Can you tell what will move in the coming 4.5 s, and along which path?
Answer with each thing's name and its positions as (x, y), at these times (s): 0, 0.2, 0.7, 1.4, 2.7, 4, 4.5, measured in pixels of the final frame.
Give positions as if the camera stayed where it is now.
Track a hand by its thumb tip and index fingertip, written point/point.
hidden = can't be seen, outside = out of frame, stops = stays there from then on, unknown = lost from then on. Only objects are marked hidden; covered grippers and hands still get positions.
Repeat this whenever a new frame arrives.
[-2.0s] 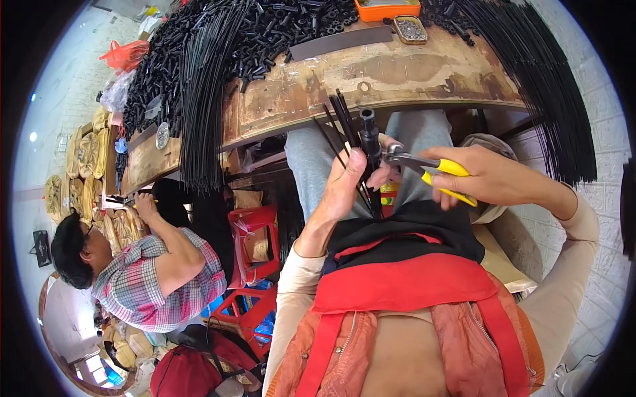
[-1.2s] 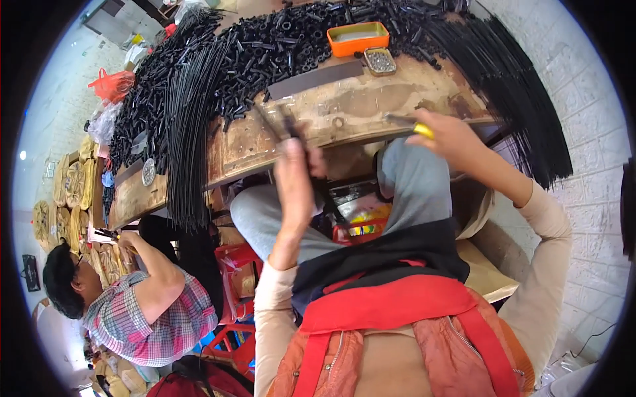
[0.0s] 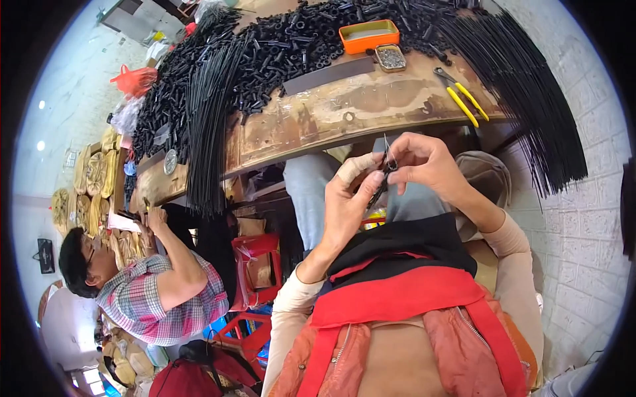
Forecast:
black umbrella rib assembly with plastic hub: (381, 181) (374, 193) (367, 191) (396, 180) (389, 173) (403, 179) (418, 179)
left hand: (379, 176)/(379, 157) (376, 182)/(371, 170) (368, 178)/(365, 166) (394, 178)/(395, 166) (398, 168)/(400, 142) (412, 165)/(415, 153) (420, 156)/(423, 148)
right hand: (390, 178)/(392, 162) (379, 184)/(386, 170) (377, 186)/(388, 167) (414, 163)/(422, 150) (415, 135)/(405, 127) (430, 162)/(436, 143) (435, 163)/(432, 139)

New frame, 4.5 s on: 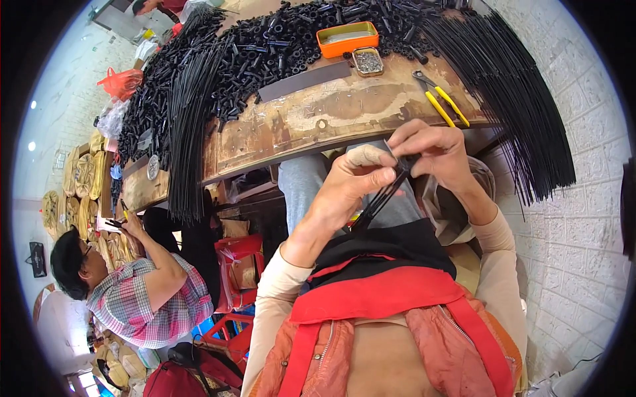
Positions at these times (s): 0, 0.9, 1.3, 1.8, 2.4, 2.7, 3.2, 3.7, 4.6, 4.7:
yellow-handled cutting pliers: (439, 97) (439, 97) (439, 97) (439, 97) (410, 145) (360, 179) (353, 192) (350, 196) (363, 201) (376, 219)
black umbrella rib assembly with plastic hub: (386, 192) (308, 183) (306, 186) (339, 185) (338, 178) (319, 207) (298, 214) (305, 213) (318, 208) (322, 212)
left hand: (389, 169)/(392, 160) (296, 165)/(289, 144) (300, 162)/(297, 143) (337, 168)/(341, 156) (349, 159)/(351, 137) (331, 189)/(333, 157) (293, 198)/(295, 165) (319, 207)/(323, 174) (331, 209)/(338, 178) (331, 214)/(342, 183)
right hand: (405, 176)/(400, 151) (319, 193)/(318, 186) (314, 195)/(315, 189) (426, 121)/(430, 110) (408, 147)/(394, 143) (378, 176)/(347, 149) (379, 182)/(341, 160) (381, 182)/(337, 163) (384, 215)/(378, 184) (386, 236)/(382, 215)

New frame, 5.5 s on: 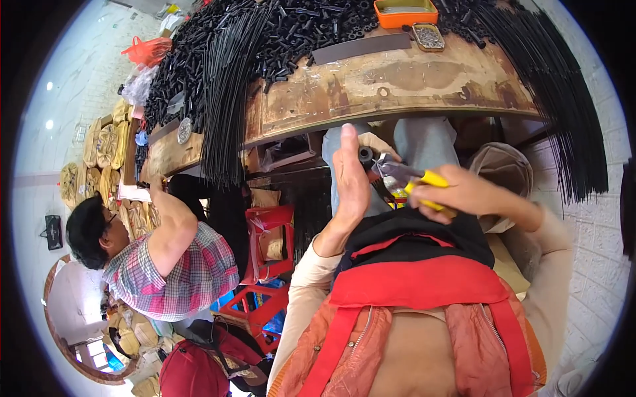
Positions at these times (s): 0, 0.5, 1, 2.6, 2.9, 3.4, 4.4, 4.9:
yellow-handled cutting pliers: (415, 182) (416, 186) (425, 205) (477, 113) (475, 127) (475, 118) (451, 123) (450, 138)
black umbrella rib assembly with plastic hub: (376, 177) (380, 178) (383, 193) (415, 158) (425, 158) (420, 160) (402, 159) (388, 144)
left hand: (346, 129)/(391, 159) (358, 130)/(384, 160) (349, 154)/(393, 177) (408, 131)/(425, 115) (422, 130)/(439, 119) (420, 133)/(435, 120) (401, 131)/(416, 116) (377, 113)/(407, 113)
right hand: (418, 202)/(421, 204) (420, 190)/(412, 203) (428, 213)/(442, 229) (447, 135)/(445, 126) (447, 146)/(445, 133) (443, 147)/(443, 130) (426, 142)/(426, 124) (449, 156)/(449, 150)

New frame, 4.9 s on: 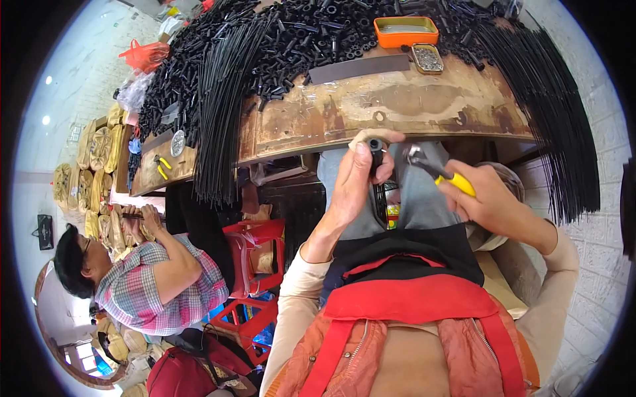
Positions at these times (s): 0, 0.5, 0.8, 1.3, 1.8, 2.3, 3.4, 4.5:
yellow-handled cutting pliers: (440, 173) (439, 188) (442, 196) (443, 193) (493, 92) (492, 104) stops
black umbrella rib assembly with plastic hub: (378, 177) (384, 186) (385, 192) (391, 192) (202, 194) hidden hidden hidden
left hand: (368, 146)/(398, 143) (377, 161)/(401, 169) (379, 169)/(402, 177) (389, 169)/(410, 172) (176, 161)/(176, 138) (309, 236)/(291, 228) (388, 201)/(404, 194) (373, 216)/(383, 211)
right hand: (439, 187)/(439, 180) (441, 194)/(434, 194) (439, 211)/(453, 226) (443, 208)/(446, 206) (500, 97)/(502, 82) (504, 98)/(501, 81) (526, 102)/(528, 103) (535, 57)/(543, 63)

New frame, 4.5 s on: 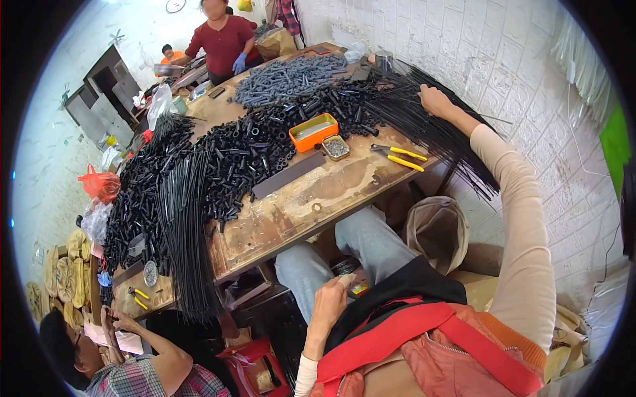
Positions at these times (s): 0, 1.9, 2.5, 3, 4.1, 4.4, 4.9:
bunch of thin black umbrella ribs: (429, 107) (315, 192) (319, 179) (298, 191) (301, 168) (302, 172) (306, 188)
thin silver wire: hidden hidden hidden hidden hidden (308, 117) (315, 175)
left hand: (346, 285)/(353, 276) (304, 195)/(328, 187) (302, 173)/(325, 166) (273, 175)/(293, 171) (317, 208)/(310, 189) (310, 197)/(299, 175) (313, 186)/(309, 176)
right hand: (418, 96)/(426, 96) (275, 113)/(256, 127) (291, 138)/(274, 139) (323, 238)/(316, 237) (322, 135)/(320, 134) (313, 120)/(310, 120) (353, 173)/(318, 169)

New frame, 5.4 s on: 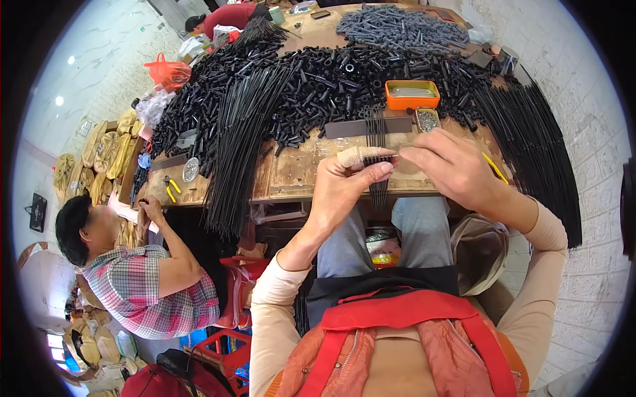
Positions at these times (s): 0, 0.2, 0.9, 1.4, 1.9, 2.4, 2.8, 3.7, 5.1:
thin silver wire: (397, 154) (394, 155) (396, 155) (388, 152) (380, 153) (356, 193) (354, 217) (360, 221) (371, 212)
left hand: (385, 167)/(389, 152) (384, 170)/(386, 155) (378, 168)/(382, 154) (373, 166)/(377, 150) (376, 168)/(380, 150) (383, 207)/(392, 171) (387, 202)/(398, 167) (391, 201)/(397, 166) (386, 202)/(398, 165)
right hand: (423, 167)/(406, 147) (419, 173)/(404, 154) (443, 166)/(423, 145) (436, 173)/(412, 150) (424, 172)/(401, 156) (425, 110)/(425, 106) (415, 95)/(413, 94) (397, 122)/(390, 116) (396, 112)/(391, 108)

